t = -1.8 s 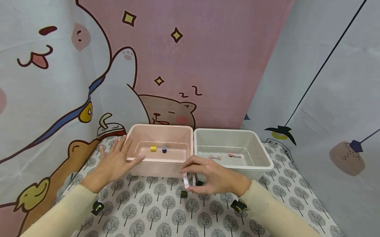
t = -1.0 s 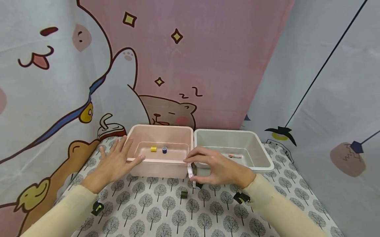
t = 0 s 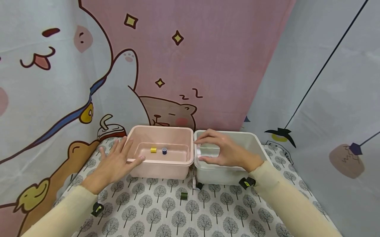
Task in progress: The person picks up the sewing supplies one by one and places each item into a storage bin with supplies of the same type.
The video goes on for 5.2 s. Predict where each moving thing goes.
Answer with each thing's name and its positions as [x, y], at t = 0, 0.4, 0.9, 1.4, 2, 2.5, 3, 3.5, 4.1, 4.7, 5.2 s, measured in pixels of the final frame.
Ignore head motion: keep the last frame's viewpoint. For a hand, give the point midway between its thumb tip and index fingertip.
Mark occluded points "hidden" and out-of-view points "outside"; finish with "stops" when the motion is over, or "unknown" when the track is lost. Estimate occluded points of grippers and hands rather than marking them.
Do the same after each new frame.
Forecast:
pale pink sewing clip: [199, 151] [202, 143] [204, 137] [204, 134] [206, 133] [206, 158] stops
right hand: [201, 153] [204, 146] [207, 139] [207, 135] [208, 135] [211, 138] [210, 138] [210, 139] [210, 146] [209, 155] [207, 168]

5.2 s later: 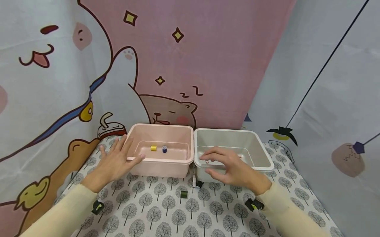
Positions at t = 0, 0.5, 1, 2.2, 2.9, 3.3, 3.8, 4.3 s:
right hand: [207, 167] [205, 179] [199, 189] [189, 195] [187, 195] stops

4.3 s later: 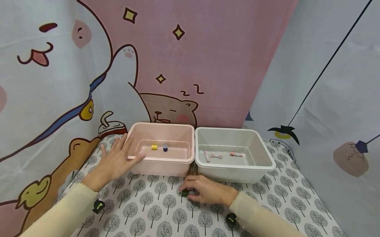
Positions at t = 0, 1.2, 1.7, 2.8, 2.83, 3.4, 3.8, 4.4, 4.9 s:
dark green thread spool: [185, 194] [184, 190] [181, 187] [177, 180] [177, 179] [179, 158] [176, 148] [173, 135] [171, 130]
right hand: [187, 196] [186, 192] [183, 189] [179, 183] [179, 183] [183, 162] [179, 151] [176, 137] [174, 132]

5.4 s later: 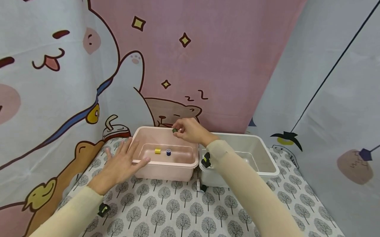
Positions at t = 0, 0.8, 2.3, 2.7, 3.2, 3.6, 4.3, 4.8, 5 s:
dark green thread spool: [175, 130] [178, 155] stops
right hand: [177, 132] [181, 132] [186, 155] [190, 163] [193, 174] [196, 183] [201, 191] [204, 191] [205, 191]

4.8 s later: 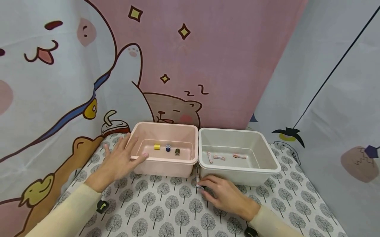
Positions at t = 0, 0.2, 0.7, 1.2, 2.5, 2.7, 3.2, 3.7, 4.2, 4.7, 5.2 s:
black thread spool: [203, 188] [203, 187] [205, 190] [206, 194] [206, 194] [205, 193] [205, 191] [204, 189] [202, 186] [197, 182] [195, 171]
right hand: [203, 189] [204, 188] [206, 191] [207, 196] [206, 196] [206, 195] [205, 191] [204, 190] [203, 187] [200, 183] [196, 172]

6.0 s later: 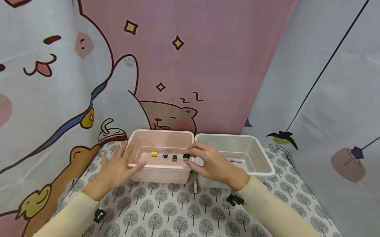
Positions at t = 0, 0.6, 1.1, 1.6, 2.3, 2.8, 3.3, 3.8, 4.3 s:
black thread spool: [186, 157] [180, 148] [178, 141] [177, 137] [176, 135] [176, 134] [177, 132] [179, 131] [179, 156]
right hand: [188, 158] [183, 148] [180, 142] [179, 139] [178, 136] [177, 134] [179, 133] [180, 132] [182, 133]

